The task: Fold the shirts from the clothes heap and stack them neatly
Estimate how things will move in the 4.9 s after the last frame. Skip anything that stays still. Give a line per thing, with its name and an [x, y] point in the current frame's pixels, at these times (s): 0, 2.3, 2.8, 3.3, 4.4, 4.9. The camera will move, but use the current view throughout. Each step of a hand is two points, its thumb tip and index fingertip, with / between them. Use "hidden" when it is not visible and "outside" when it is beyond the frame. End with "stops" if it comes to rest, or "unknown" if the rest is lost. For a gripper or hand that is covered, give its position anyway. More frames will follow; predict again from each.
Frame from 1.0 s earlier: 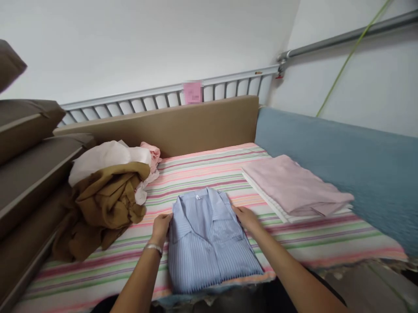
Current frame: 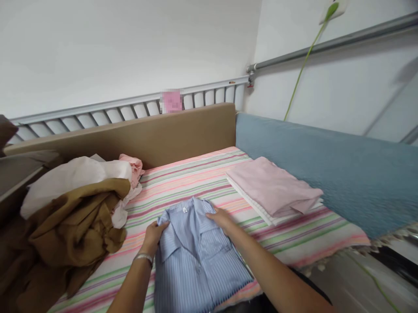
light blue striped shirt: [196, 256] [271, 182] stops
olive brown blouse: [73, 235] [73, 235] [73, 235] [73, 235] [74, 241] [127, 276]

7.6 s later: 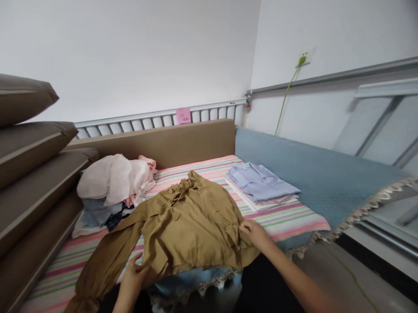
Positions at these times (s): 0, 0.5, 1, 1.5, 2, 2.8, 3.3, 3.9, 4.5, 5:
olive brown blouse: [186, 228] [186, 231] [188, 234] [185, 242] [193, 247] [186, 225] [192, 227] [193, 216] [193, 220] hidden
right hand: [241, 226]/[242, 231] [231, 188]/[236, 191] [243, 223]/[250, 226] [255, 226]/[252, 225] [271, 245]/[269, 245] [230, 214]/[226, 208] [229, 214]/[226, 208] [230, 214]/[226, 207] stops

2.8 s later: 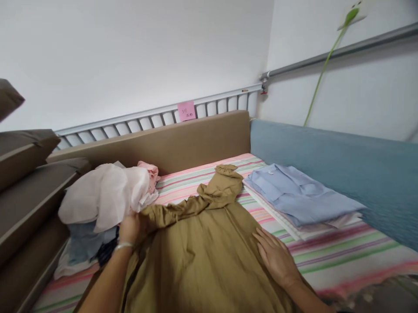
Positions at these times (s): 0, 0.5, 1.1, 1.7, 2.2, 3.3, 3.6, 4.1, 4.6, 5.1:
olive brown blouse: [199, 254] [207, 256] [207, 238] [207, 243] hidden [200, 244] [200, 244] [194, 226] [189, 234] [189, 234]
left hand: [139, 215]/[141, 213] [183, 224]/[183, 225] [180, 176]/[179, 177] [183, 212]/[184, 205] unknown
right hand: [260, 245]/[254, 234] [260, 245]/[254, 234] [261, 244]/[254, 233] [260, 247]/[254, 234] [260, 248]/[253, 236] [261, 245]/[254, 234] [252, 221]/[247, 219] [220, 181]/[222, 182] [200, 202]/[197, 195] [198, 222]/[195, 212]

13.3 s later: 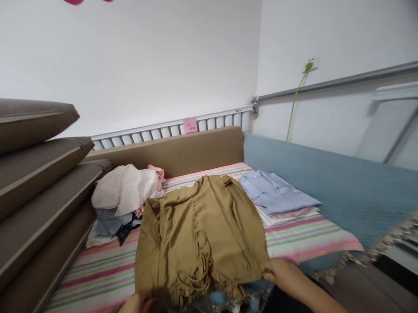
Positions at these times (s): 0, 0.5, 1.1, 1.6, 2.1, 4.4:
olive brown blouse: [201, 237] [199, 225] [203, 220] [203, 214] [203, 214] [196, 238]
right hand: [267, 272]/[263, 277] [243, 218]/[240, 213] [245, 222]/[241, 215] [245, 221]/[241, 214] [244, 220]/[240, 213] [267, 242]/[268, 244]

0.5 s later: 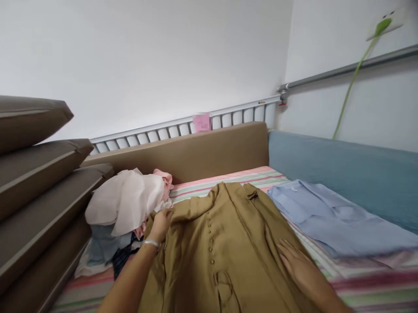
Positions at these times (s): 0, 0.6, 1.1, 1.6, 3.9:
olive brown blouse: [216, 252] [219, 241] [220, 234] [220, 234] [211, 271]
left hand: [171, 213]/[173, 214] [171, 196]/[169, 197] [201, 202]/[201, 194] [226, 203]/[226, 197] outside
right hand: [282, 253]/[276, 243] [286, 259]/[277, 245] [285, 258]/[277, 245] [285, 257]/[276, 243] [337, 310]/[338, 312]

